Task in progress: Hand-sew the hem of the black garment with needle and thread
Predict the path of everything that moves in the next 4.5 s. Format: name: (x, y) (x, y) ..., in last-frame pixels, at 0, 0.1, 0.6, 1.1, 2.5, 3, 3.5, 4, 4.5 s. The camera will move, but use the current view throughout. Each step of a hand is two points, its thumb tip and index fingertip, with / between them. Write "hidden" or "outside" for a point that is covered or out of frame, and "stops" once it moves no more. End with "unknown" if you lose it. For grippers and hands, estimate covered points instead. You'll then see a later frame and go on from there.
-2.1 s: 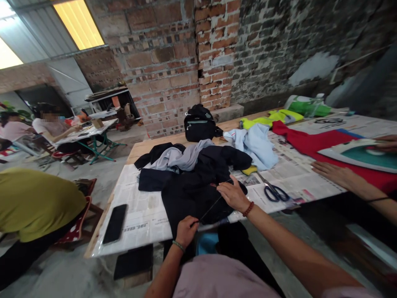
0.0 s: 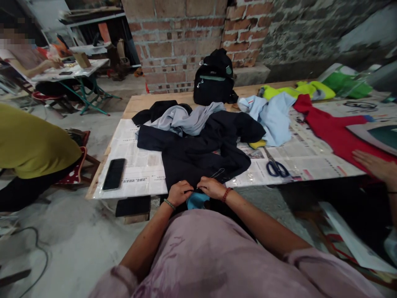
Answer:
sewing needle with thread: (197, 187) (197, 187) (195, 187) (193, 186) (196, 191) (192, 185) (188, 182) stops
left hand: (191, 191)/(194, 190) (191, 191)/(194, 190) (191, 190)/(195, 190) (191, 188)/(194, 188) (191, 183)/(191, 185) (191, 182)/(191, 185) (188, 180)/(190, 183) (187, 179)/(189, 183) (188, 183)/(190, 185)
right hand: (201, 187)/(196, 189) (200, 187)/(196, 189) (198, 187)/(195, 191) (196, 187)/(194, 191) (198, 194)/(196, 192) (194, 185)/(191, 186) (191, 185)/(188, 184) (190, 185)/(188, 183) (192, 181)/(190, 183)

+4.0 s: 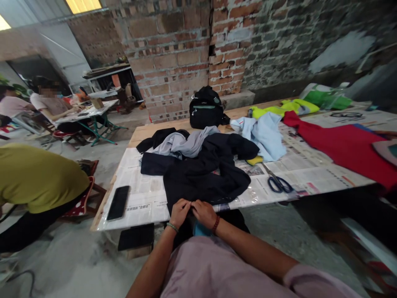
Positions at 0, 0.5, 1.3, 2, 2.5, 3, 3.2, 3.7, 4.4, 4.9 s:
sewing needle with thread: (191, 204) (192, 203) (191, 201) (190, 201) (195, 185) (197, 188) (199, 189) (204, 192) (215, 182) (198, 212)
right hand: (193, 208)/(191, 206) (195, 204)/(193, 206) (195, 201)/(193, 202) (192, 203)/(190, 205) (198, 182)/(199, 184) unknown

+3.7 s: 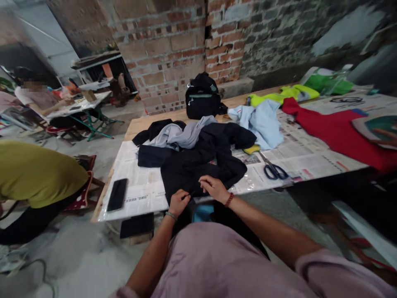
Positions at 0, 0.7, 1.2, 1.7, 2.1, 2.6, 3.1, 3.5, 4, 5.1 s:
sewing needle with thread: (200, 182) (212, 172) (195, 202) (193, 200) (191, 199) (190, 198) (189, 194) (190, 192) stops
right hand: (203, 182)/(200, 181) (213, 171)/(211, 172) (197, 205)/(196, 209) (196, 202)/(193, 205) (193, 201)/(191, 204) (192, 201)/(190, 203) (191, 199)/(190, 203) (201, 187)/(197, 188) (190, 194)/(188, 194) (189, 189)/(190, 188)

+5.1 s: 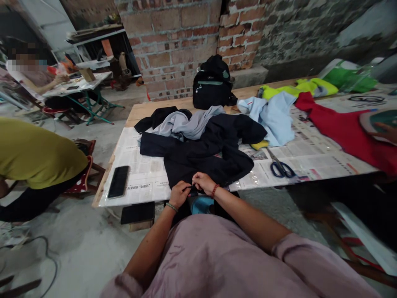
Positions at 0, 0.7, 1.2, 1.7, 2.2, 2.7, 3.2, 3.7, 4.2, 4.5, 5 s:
black garment: (207, 155) (206, 155) (206, 154) (206, 154) (208, 155) (213, 153) stops
sewing needle with thread: (193, 181) (195, 174) (191, 168) (211, 160) (225, 166) (232, 159) (208, 181) (206, 184) (205, 182) (203, 182) (201, 176)
left hand: (189, 188)/(192, 187) (191, 190)/(194, 189) (191, 190)/(194, 190) (191, 189)/(194, 189) (195, 194)/(197, 191) (194, 189)/(198, 186) (200, 191)/(203, 189) (200, 191)/(203, 189) (200, 188)/(203, 188) (199, 187)/(202, 186) (197, 186)/(201, 184)
right hand: (193, 180)/(194, 180) (197, 168)/(198, 169) (193, 168)/(190, 168) (214, 160)/(207, 160) (227, 168)/(222, 166) (236, 162)/(230, 159) (210, 182)/(206, 183) (209, 185)/(206, 187) (207, 185)/(204, 187) (204, 185)/(202, 188) (203, 178)/(201, 178)

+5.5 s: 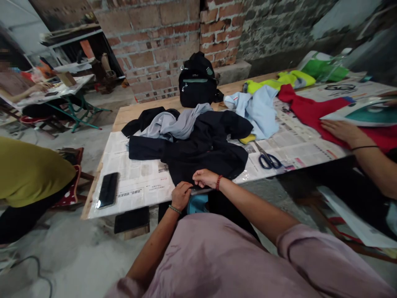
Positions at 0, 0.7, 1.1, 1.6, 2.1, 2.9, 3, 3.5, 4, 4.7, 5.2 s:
sewing needle with thread: (194, 176) (194, 179) (192, 183) (199, 191) (191, 184) (188, 182) (188, 183) (197, 166) (178, 189) (204, 163) (191, 193)
right hand: (192, 178)/(194, 178) (192, 178)/(194, 180) (191, 182)/(192, 185) (201, 191)/(199, 190) (193, 183)/(191, 185) (190, 180)/(188, 180) (190, 181)/(189, 182) (198, 166)/(198, 167) (183, 189)/(181, 192) (207, 165)/(200, 166) (197, 195)/(194, 196)

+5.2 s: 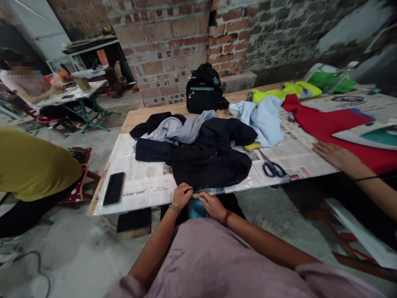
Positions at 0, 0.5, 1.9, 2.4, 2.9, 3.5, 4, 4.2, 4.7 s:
sewing needle with thread: (195, 195) (197, 193) (195, 193) (195, 193) (195, 193) (195, 184) stops
right hand: (200, 198)/(197, 199) (200, 195)/(198, 198) (197, 194)/(195, 197) (196, 194)/(196, 196) (195, 192)/(197, 197) (209, 175)/(207, 174) (195, 185)/(194, 186) stops

